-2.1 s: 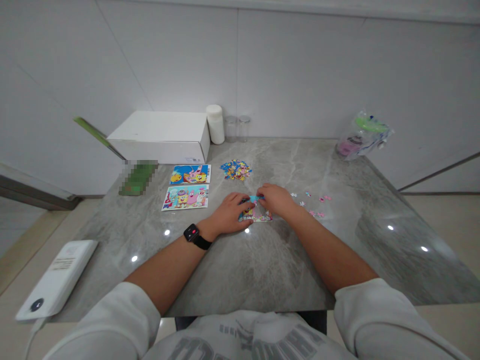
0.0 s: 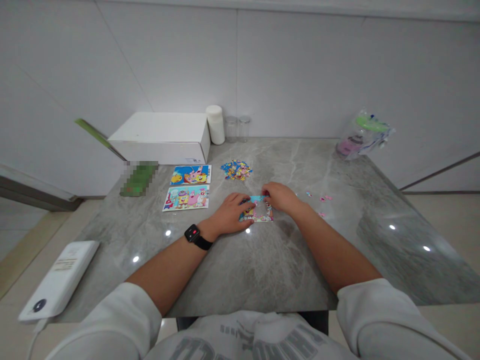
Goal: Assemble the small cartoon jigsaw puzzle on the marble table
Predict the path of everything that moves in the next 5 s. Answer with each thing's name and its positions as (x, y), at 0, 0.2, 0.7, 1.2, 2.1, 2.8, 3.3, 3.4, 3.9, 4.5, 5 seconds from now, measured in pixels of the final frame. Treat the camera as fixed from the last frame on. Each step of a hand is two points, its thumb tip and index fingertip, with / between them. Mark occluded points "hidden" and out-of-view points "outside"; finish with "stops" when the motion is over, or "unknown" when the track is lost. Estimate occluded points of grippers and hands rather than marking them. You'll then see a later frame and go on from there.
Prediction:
left hand: (253, 222)/(257, 207) (253, 222)/(257, 207) (253, 222)/(257, 207) (253, 222)/(257, 207) (253, 222)/(257, 207) (253, 222)/(257, 207) (253, 222)/(257, 207) (253, 222)/(256, 206) (248, 201)/(249, 197) (236, 190)/(234, 201) (237, 190)/(235, 201)
right hand: (265, 199)/(263, 197) (264, 199)/(263, 197) (264, 199)/(264, 197) (268, 195)/(265, 194) (267, 197)/(264, 197) (265, 196)/(262, 196) (262, 196)/(262, 197) (262, 196)/(262, 196) (277, 181)/(275, 181) (322, 196)/(322, 197) (319, 199)/(319, 199)

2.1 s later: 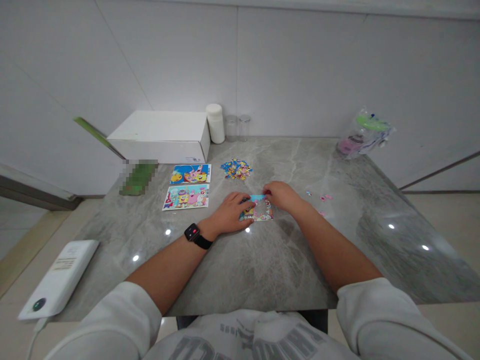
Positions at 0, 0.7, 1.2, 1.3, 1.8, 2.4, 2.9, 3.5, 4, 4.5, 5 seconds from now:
pink puzzle piece: (323, 198) (323, 198) (323, 198) (323, 198) (323, 198) (323, 198) (322, 199) (269, 190) (251, 198) (249, 199) (252, 202)
left hand: (253, 221)/(257, 206) (253, 221)/(258, 206) (253, 221)/(257, 206) (253, 221)/(256, 206) (248, 201)/(249, 196) (236, 189)/(234, 200) (237, 190)/(235, 200) (242, 195)/(241, 198) (248, 201)/(245, 204) stops
right hand: (267, 197)/(264, 196) (265, 196)/(262, 195) (262, 196)/(262, 196) (262, 195)/(262, 196) (277, 180)/(276, 180) (322, 196)/(322, 196) (319, 199)/(320, 198) (269, 189)/(270, 186) (253, 199)/(251, 198) (252, 202)/(251, 199) (256, 205)/(251, 203)

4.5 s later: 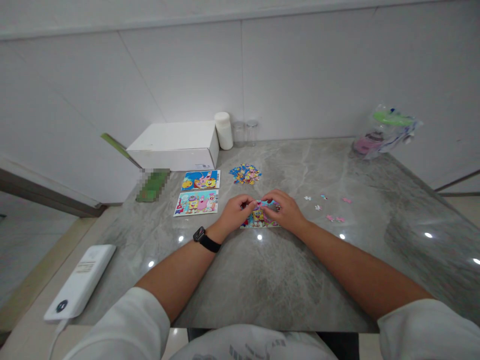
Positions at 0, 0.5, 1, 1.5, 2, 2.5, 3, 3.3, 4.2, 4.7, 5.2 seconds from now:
pink puzzle piece: (259, 203) (261, 207) (264, 211) stops
left hand: (257, 202)/(255, 208) (257, 204)/(257, 210) (260, 215)/(263, 210) (262, 218)/(266, 214) (262, 219)/(267, 214) (262, 219)/(268, 213) (262, 217)/(266, 212) (258, 205)/(257, 210) (253, 200)/(253, 208) stops
right hand: (262, 206)/(261, 203) (266, 209)/(261, 208) (269, 213)/(267, 213) (269, 214)/(267, 214) (269, 214)/(268, 214) (269, 212)/(268, 213) (270, 207)/(268, 208) (280, 190)/(276, 193) (342, 198)/(338, 198) (329, 219)/(328, 215) (340, 205)/(330, 204)

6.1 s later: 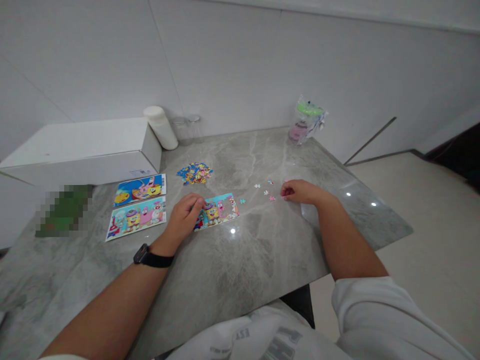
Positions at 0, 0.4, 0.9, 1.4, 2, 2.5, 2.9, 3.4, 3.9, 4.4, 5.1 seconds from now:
turquoise puzzle piece: (242, 201) (242, 201) (242, 201) (242, 201) (242, 201) (242, 202) (237, 191) (226, 189) (224, 195) stops
left hand: (202, 200)/(205, 209) (203, 200)/(205, 209) (203, 200)/(205, 209) (204, 200)/(205, 209) (204, 200)/(206, 207) (209, 204)/(209, 209) (212, 207)/(214, 210) (213, 211)/(218, 206) (216, 213)/(220, 205) (217, 216)/(223, 208) (218, 216)/(224, 209)
right hand: (285, 199)/(283, 198) (293, 184)/(287, 184) (297, 182)/(292, 183) (291, 182)/(289, 180) (262, 189)/(259, 189) (245, 203)/(241, 201) (241, 194)/(239, 195) (231, 192)/(227, 194) (228, 197)/(224, 197) stops

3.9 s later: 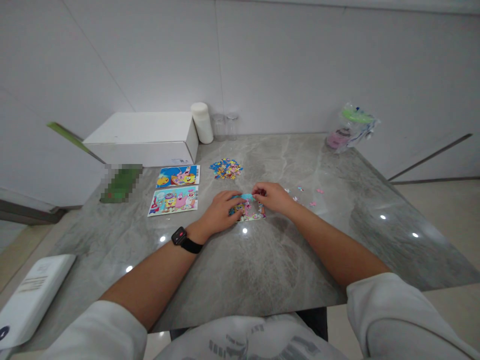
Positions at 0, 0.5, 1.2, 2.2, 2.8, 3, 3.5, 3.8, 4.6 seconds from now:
left hand: (244, 211)/(248, 203) (244, 213)/(250, 207) (245, 214)/(251, 208) (244, 214)/(251, 208) (243, 212)/(249, 206) (240, 206)/(246, 200) (237, 200)/(241, 196) (237, 200)/(241, 196) (236, 200)/(237, 191)
right hand: (256, 197)/(252, 196) (253, 198)/(252, 197) (253, 198)/(251, 196) (254, 198)/(253, 197) (250, 196)/(250, 197) (260, 180)/(260, 182) (328, 147)/(328, 151) (319, 178)/(318, 179) (323, 192)/(322, 192)

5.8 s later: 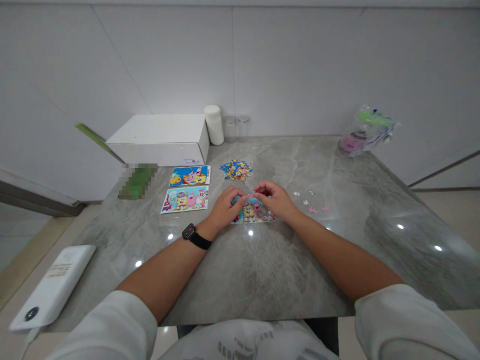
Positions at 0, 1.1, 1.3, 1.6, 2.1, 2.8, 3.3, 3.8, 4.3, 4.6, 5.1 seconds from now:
pink puzzle piece: (251, 195) (249, 198) (250, 197) (252, 194) (252, 198) (258, 209) (258, 210) (257, 209) (257, 207) (267, 199) (258, 209)
left hand: (247, 197)/(245, 201) (246, 199)/(247, 203) (247, 200)/(247, 205) (245, 200)/(246, 204) (249, 203)/(247, 207) (254, 219)/(256, 215) stops
right hand: (254, 195)/(255, 192) (253, 197)/(252, 195) (253, 197)/(253, 194) (253, 196)/(254, 193) (254, 201)/(251, 199) (264, 209)/(258, 209) (261, 210)/(256, 209) (261, 210)/(256, 209) (261, 207)/(256, 205) (266, 201)/(261, 201) (262, 215)/(261, 213)

